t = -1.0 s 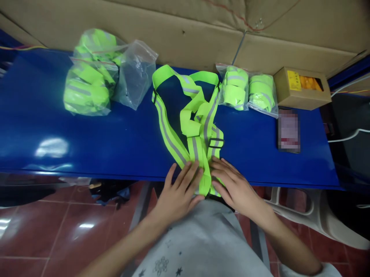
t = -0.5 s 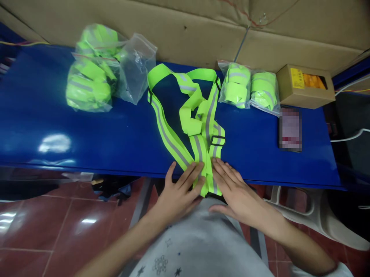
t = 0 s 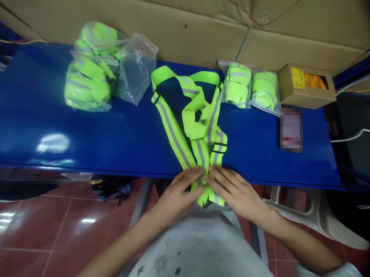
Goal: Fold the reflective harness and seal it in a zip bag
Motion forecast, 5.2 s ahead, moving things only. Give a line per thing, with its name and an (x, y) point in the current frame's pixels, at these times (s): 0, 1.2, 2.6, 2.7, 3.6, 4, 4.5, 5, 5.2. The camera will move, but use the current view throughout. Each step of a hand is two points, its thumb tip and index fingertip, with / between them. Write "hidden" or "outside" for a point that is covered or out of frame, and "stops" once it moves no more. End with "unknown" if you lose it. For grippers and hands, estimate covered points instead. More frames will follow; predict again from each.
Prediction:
neon green reflective harness: (197, 132) (201, 131) (207, 129) (206, 128) (207, 125) stops
left hand: (190, 189)/(205, 189) (184, 186)/(195, 178) (192, 181)/(199, 175) (194, 175)/(199, 172) (195, 171)/(197, 156) (199, 170)/(200, 156) (202, 167)/(207, 157) (206, 175)/(208, 160) (208, 169)/(210, 160)
right hand: (221, 187)/(206, 177) (214, 190)/(203, 180) (211, 184)/(207, 178) (210, 179)/(210, 176) (211, 170)/(210, 166) (213, 164)/(209, 158) (215, 159)/(209, 156) (221, 178)/(215, 163) (223, 173)/(216, 164)

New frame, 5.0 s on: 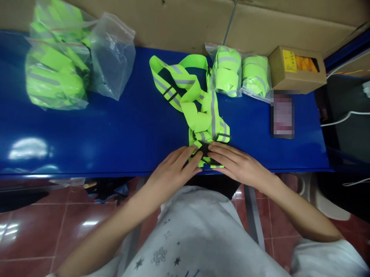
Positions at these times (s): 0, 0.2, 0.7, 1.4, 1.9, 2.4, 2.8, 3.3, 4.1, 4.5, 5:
neon green reflective harness: (198, 115) (198, 115) (191, 122) (184, 130) (189, 129) (186, 128) (188, 126) (187, 121) (185, 119) (185, 120) (185, 123)
left hand: (200, 169)/(201, 154) (202, 163)/(203, 154) (200, 154)/(199, 152) (200, 182)/(194, 152) (186, 175)/(193, 154) (186, 158)/(183, 147) (186, 158)/(183, 148) (182, 158)/(175, 123) (179, 158)/(183, 139) (165, 145)/(163, 129) (164, 140)/(164, 135)
right hand: (216, 170)/(208, 156) (217, 165)/(209, 157) (216, 150)/(211, 144) (209, 171)/(204, 150) (207, 173)/(202, 154) (204, 153)/(201, 143) (199, 150)/(197, 144) (196, 148)/(193, 138) (197, 142)/(192, 140) (196, 164)/(189, 141) (196, 165)/(187, 144)

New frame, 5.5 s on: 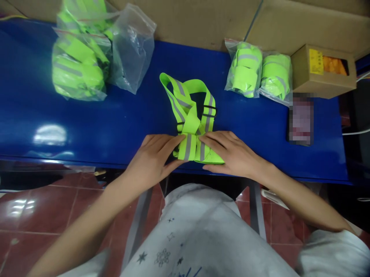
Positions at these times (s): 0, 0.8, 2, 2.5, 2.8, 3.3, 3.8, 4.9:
neon green reflective harness: (193, 125) (189, 138) (189, 142) (187, 141) (196, 140) (205, 174) (203, 153) (238, 99)
clear plastic zip bag: (132, 48) (132, 48) (132, 48) (132, 48) (132, 48) (132, 48) (132, 48) (175, 82)
left hand: (188, 160)/(189, 139) (191, 172)/(188, 138) (178, 130)/(176, 128) (179, 127)/(179, 131) (192, 121)/(190, 128) (201, 152)/(197, 162) (204, 124)/(197, 139) (191, 87)/(194, 82)
right hand: (203, 166)/(197, 142) (198, 143)/(197, 135) (194, 137)/(195, 129) (191, 153)/(182, 142) (196, 151)/(192, 133) (211, 173)/(199, 170) (207, 157)/(202, 142) (237, 95)/(231, 101)

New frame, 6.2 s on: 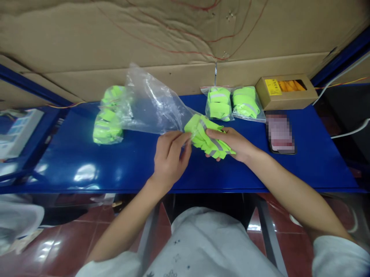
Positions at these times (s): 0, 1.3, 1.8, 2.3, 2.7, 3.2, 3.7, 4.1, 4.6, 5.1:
neon green reflective harness: (208, 137) (197, 146) (195, 149) (184, 142) (184, 142) (181, 136) (182, 138) (181, 141) (189, 141) (189, 153)
clear plastic zip bag: (154, 104) (167, 135) (169, 136) (152, 138) (154, 135) (167, 127) (178, 136) (183, 140) (186, 146) (183, 152)
left hand: (189, 143)/(194, 135) (195, 142)/(186, 131) (195, 142)/(190, 136) (182, 138)/(175, 128) (180, 136)/(177, 125) (197, 144)/(199, 142) (194, 144)/(199, 144) (201, 144)/(200, 143) (179, 143)/(195, 153) (153, 153)/(161, 170)
right hand: (201, 132)/(202, 141) (199, 148)/(211, 136) (199, 145)/(204, 138) (194, 147)/(201, 145) (194, 153)/(206, 146) (195, 148)/(201, 142) (195, 146)/(204, 142) (197, 146)/(201, 151) (201, 150)/(203, 113) (193, 164)/(191, 143)

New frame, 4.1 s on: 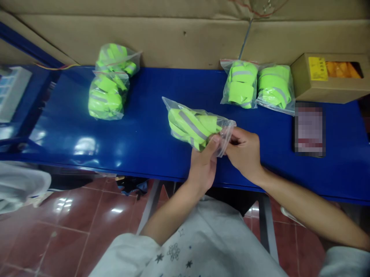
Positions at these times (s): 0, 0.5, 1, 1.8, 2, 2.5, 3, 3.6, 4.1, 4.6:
neon green reflective harness: (194, 127) (206, 128) (200, 141) (223, 152) (220, 149) (215, 147) (218, 147) (219, 145) (216, 147) (213, 152)
clear plastic zip bag: (198, 126) (202, 134) (193, 139) (224, 147) (221, 144) (217, 142) (220, 142) (220, 139) (217, 142) (214, 146)
left hand: (220, 134)/(217, 132) (195, 130)/(212, 143) (159, 137)/(168, 158) (217, 131)/(204, 122) (212, 119)/(202, 119) (209, 116)/(208, 111) (209, 116)/(207, 118) (205, 114)/(202, 118) (207, 118)/(203, 122) (210, 124)/(206, 125)
right hand: (213, 135)/(216, 141) (220, 141)/(231, 93) (204, 155)/(203, 129) (236, 126)/(232, 128) (235, 125)/(234, 125) (236, 118)/(242, 117) (236, 119)/(240, 126) (236, 118)/(242, 122) (233, 122)/(238, 125) (228, 124)/(233, 128)

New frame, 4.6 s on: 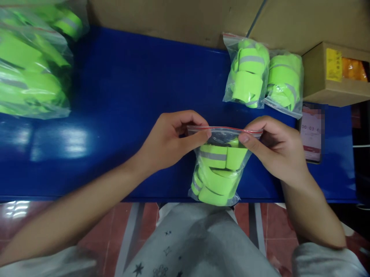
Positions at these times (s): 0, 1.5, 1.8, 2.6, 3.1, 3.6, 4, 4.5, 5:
neon green reflective harness: (218, 174) (214, 181) (214, 182) (211, 186) (209, 189) (208, 188) (208, 187) (207, 188) (207, 191)
clear plastic zip bag: (220, 165) (216, 173) (216, 174) (212, 180) (211, 182) (210, 181) (210, 179) (209, 180) (208, 183)
left hand: (214, 135)/(209, 135) (210, 137)/(207, 141) (211, 141)/(208, 145) (212, 148)/(211, 151) (213, 150)/(213, 152) (215, 149)/(214, 153) (209, 144)/(209, 149) (211, 149)/(210, 151) (211, 151)/(212, 153)
right hand: (238, 136)/(242, 140) (233, 145)/(237, 146) (233, 145)/(236, 147) (228, 150)/(232, 153) (225, 153)/(228, 156) (225, 153)/(227, 155) (226, 150)/(228, 154) (225, 151)/(227, 155) (224, 153)/(224, 157)

